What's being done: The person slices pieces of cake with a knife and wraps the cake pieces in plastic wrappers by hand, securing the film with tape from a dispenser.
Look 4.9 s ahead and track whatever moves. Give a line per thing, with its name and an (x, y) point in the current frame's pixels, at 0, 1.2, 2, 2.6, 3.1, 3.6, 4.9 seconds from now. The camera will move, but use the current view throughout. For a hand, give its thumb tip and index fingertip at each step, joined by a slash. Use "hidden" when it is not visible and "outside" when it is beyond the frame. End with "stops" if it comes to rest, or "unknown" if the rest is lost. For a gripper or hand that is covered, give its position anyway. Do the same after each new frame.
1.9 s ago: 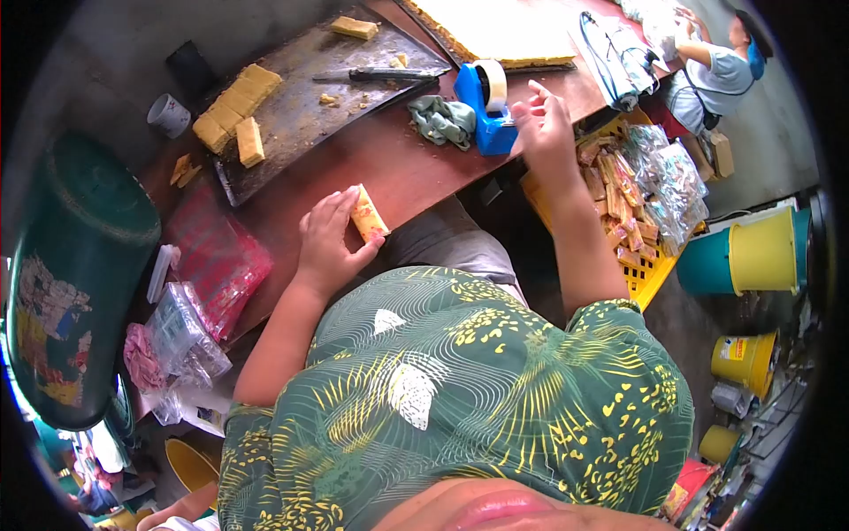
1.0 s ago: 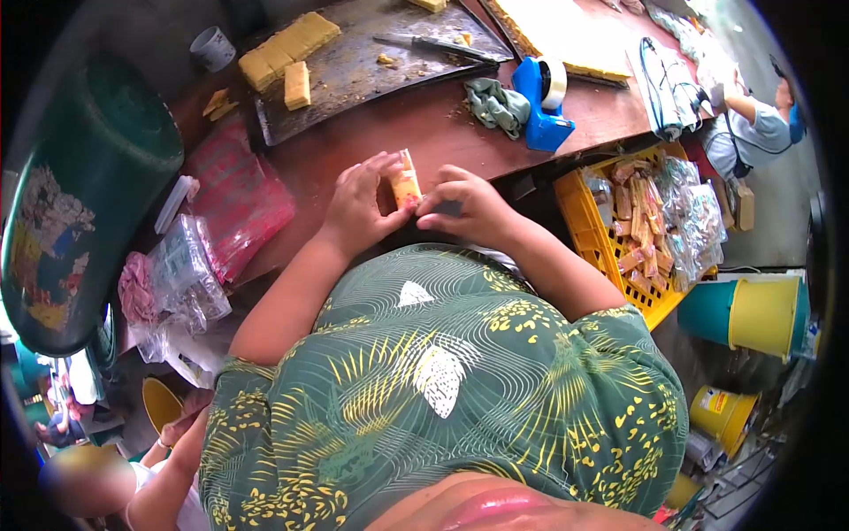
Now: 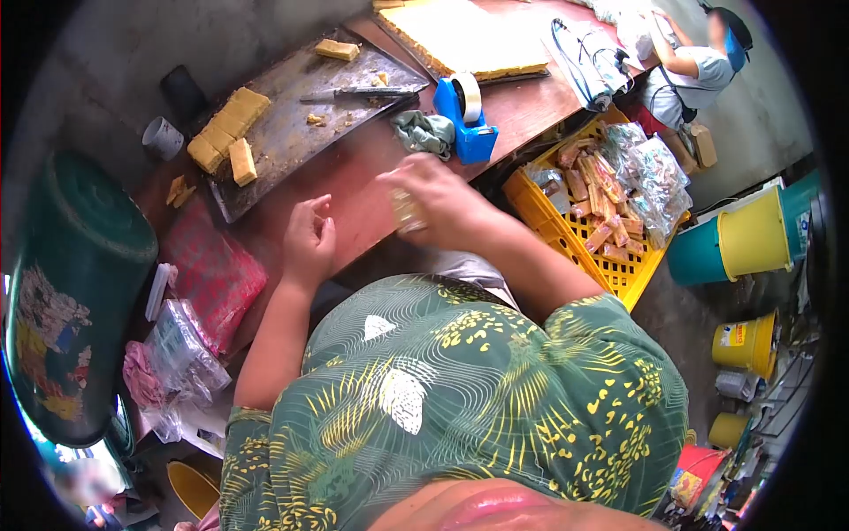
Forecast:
yellow cake slice: (337, 50) (337, 50) (323, 46) (326, 126) (337, 145) (346, 141) (345, 137)
left hand: (328, 221)/(328, 200) (308, 191)/(304, 181) (305, 188)/(300, 182) (306, 189)/(304, 184) (306, 194)/(304, 190) (198, 248)/(173, 254) (223, 270)/(215, 280)
right hand: (410, 231)/(382, 176) (321, 216)/(318, 207) (327, 57)/(338, 40) (342, 143)/(341, 108) (356, 157)/(346, 131) (358, 151)/(356, 126) (359, 147)/(360, 125)

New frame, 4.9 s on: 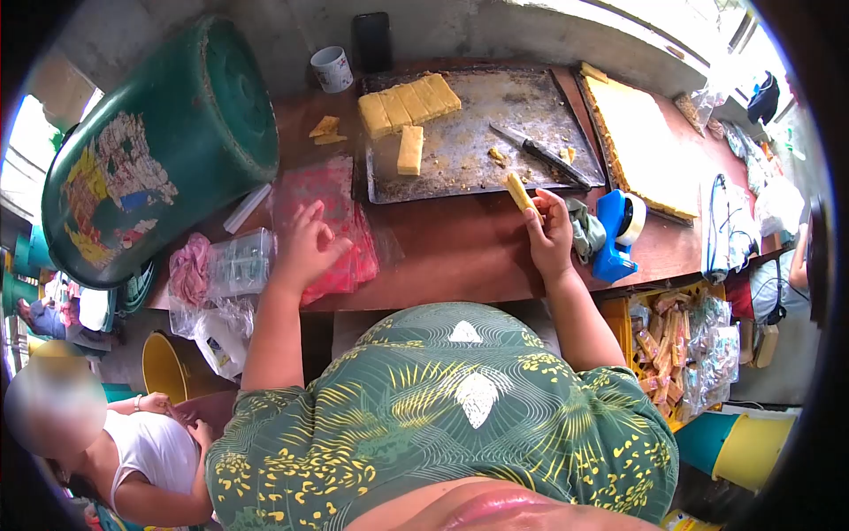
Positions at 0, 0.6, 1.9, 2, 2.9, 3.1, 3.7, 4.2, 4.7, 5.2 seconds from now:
yellow cake slice: (520, 194) (526, 198) (468, 231) (465, 242) (464, 259) stops
clear plastic wrapper with red print: (325, 219) (329, 237) (447, 258) (453, 252) (463, 232) (468, 244) (465, 252) stops
left hand: (338, 237)/(325, 240) (322, 234)/(317, 234) (446, 294)/(423, 242) (446, 294)/(423, 243) (456, 207)/(448, 196) (464, 243)/(467, 218) (441, 242)/(439, 210) (437, 252)/(436, 246) (426, 261)/(423, 256) (435, 267)/(432, 253)
right hand: (526, 210)/(536, 191) (531, 212)/(541, 194) (478, 243)/(481, 215) (476, 254)/(476, 224) (483, 283)/(488, 272) (483, 255)/(485, 244) (493, 249)/(504, 238) (492, 258)/(495, 248) (506, 260)/(502, 252) (496, 274)/(497, 262)

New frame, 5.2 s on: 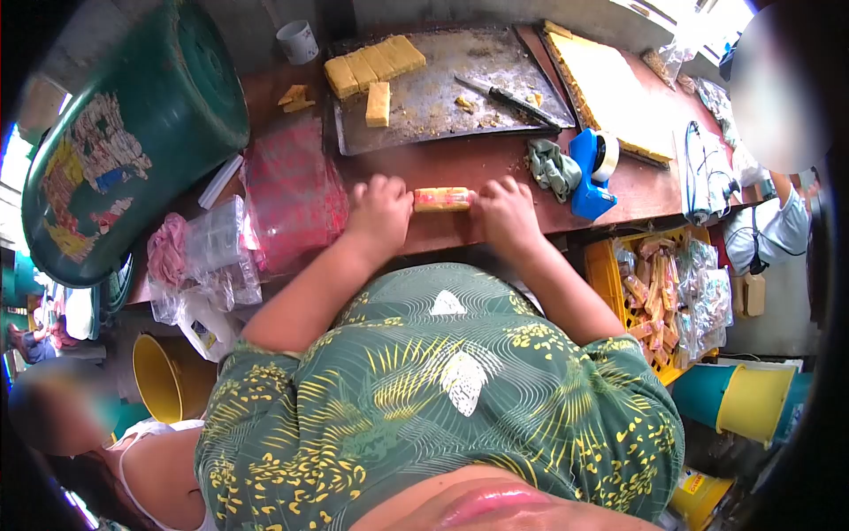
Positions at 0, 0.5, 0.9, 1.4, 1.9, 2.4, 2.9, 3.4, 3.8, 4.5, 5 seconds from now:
yellow cake slice: (442, 199) (458, 188) (455, 208) stops
clear plastic wrapper with red print: (442, 199) (460, 190) (455, 208) stops
left hand: (411, 214)/(407, 200) (438, 197)/(450, 167) (467, 240)/(457, 185) stops
right hand: (474, 215)/(474, 204) (476, 220)/(470, 202) (464, 222)/(463, 205) (617, 180)/(618, 172) (607, 146)/(608, 161) (605, 132)/(605, 134) (616, 167)/(615, 145) (608, 163)/(618, 148) (610, 159)/(616, 154) (612, 193)/(616, 197) (615, 223)/(619, 218)

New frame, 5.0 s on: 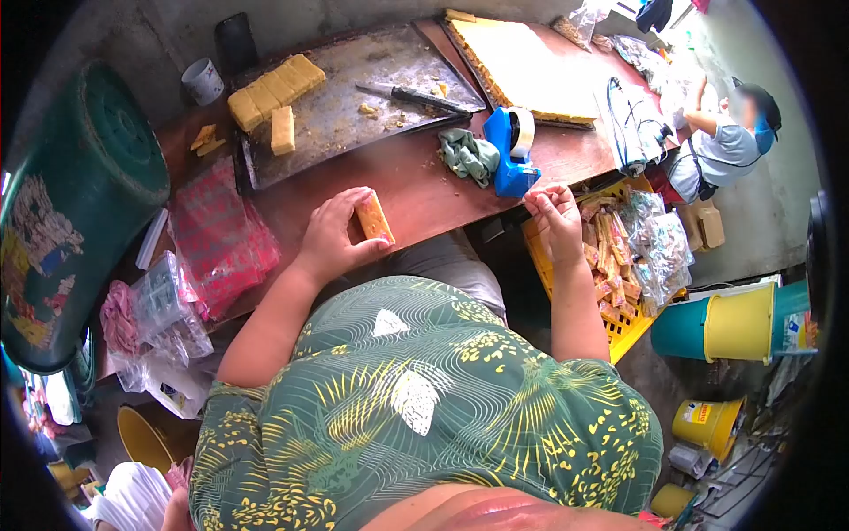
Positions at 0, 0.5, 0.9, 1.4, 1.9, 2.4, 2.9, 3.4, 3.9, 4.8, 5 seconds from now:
yellow cake slice: (374, 219) (374, 220) (374, 219) (374, 219) (376, 222) (385, 224) (388, 225) (358, 239) (467, 216) hidden hidden
clear plastic wrapper with red print: (374, 219) (374, 220) (374, 219) (375, 222) (377, 226) (388, 225) (390, 226) (358, 239) (467, 216) hidden hidden
right hand: (543, 195)/(546, 189) (528, 183)/(527, 191) (529, 181)/(529, 194) (428, 253)/(434, 247) (379, 221)/(391, 202) (518, 165)/(539, 155) (532, 187)/(538, 197) (356, 245)/(374, 235) (462, 239)/(472, 219) (230, 123)/(235, 92) (233, 126)/(236, 91)

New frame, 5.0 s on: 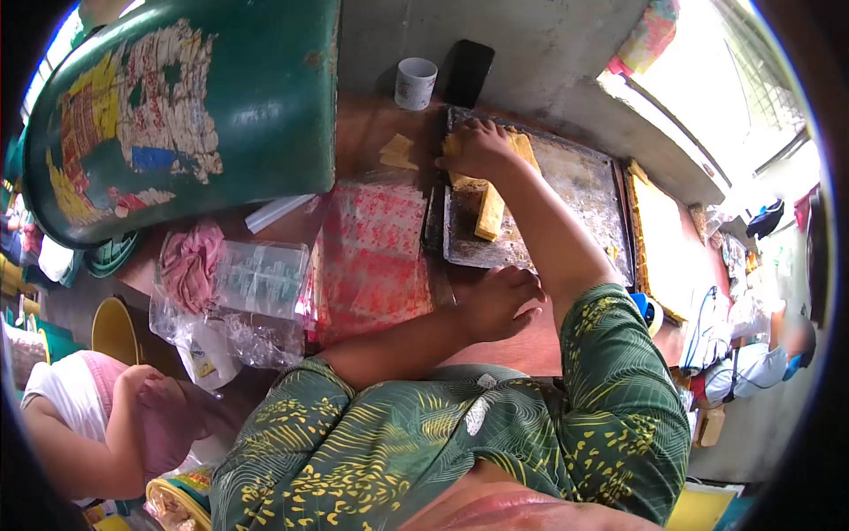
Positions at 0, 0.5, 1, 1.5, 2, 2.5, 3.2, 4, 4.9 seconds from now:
thick yellow cake piece: (452, 147) (493, 183) (562, 270) (533, 249) (528, 238) (529, 240) (529, 249) (543, 251) (549, 261)
black-handled knife: (603, 257) (603, 257) (597, 250) (591, 244) (587, 258) (552, 270) (567, 258) (575, 260) (576, 263)
left hand: (534, 312)/(539, 300) (531, 313)/(537, 302) (555, 248)/(554, 232) (526, 217)/(545, 230) (517, 210)/(536, 224) (519, 213)/(536, 223) (523, 217)/(538, 229) (556, 249)/(553, 220) (552, 264)/(561, 229)
right hand: (441, 164)/(457, 129) (499, 195)/(508, 169) (574, 283)/(586, 242) (596, 265)/(605, 251) (592, 277)/(599, 261) (563, 294)/(569, 274) (574, 282)/(581, 265) (584, 286)/(589, 267) (585, 286)/(587, 269)

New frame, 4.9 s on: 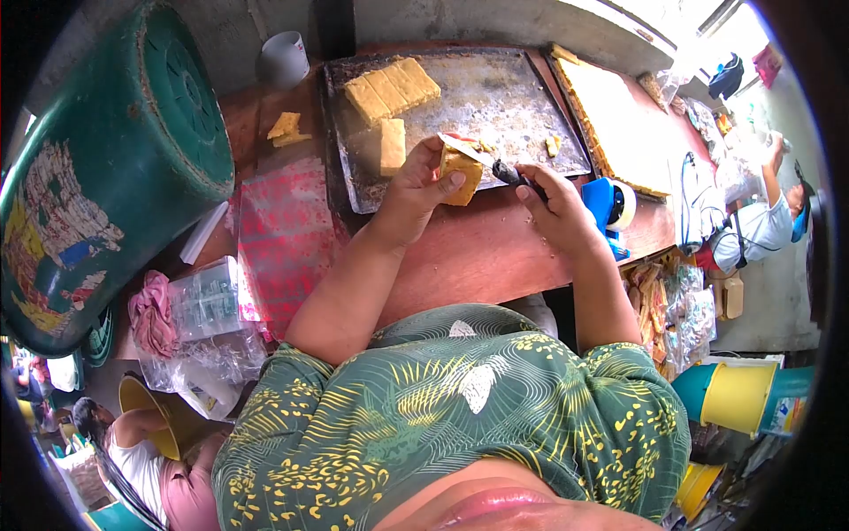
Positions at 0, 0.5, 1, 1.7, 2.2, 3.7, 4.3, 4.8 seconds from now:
left hand: (463, 179)/(459, 137) (453, 164)/(449, 132) (441, 155)/(438, 127) (445, 161)/(444, 129) (450, 162)/(448, 130) (441, 157)/(440, 128) (434, 153)/(439, 125) (448, 163)/(449, 131)
right hand: (519, 189)/(516, 171) (518, 178)/(509, 173) (511, 188)/(508, 168) (517, 186)/(516, 166) (515, 182)/(512, 170) (502, 184)/(502, 170) (499, 193)/(499, 175) (517, 193)/(515, 173)

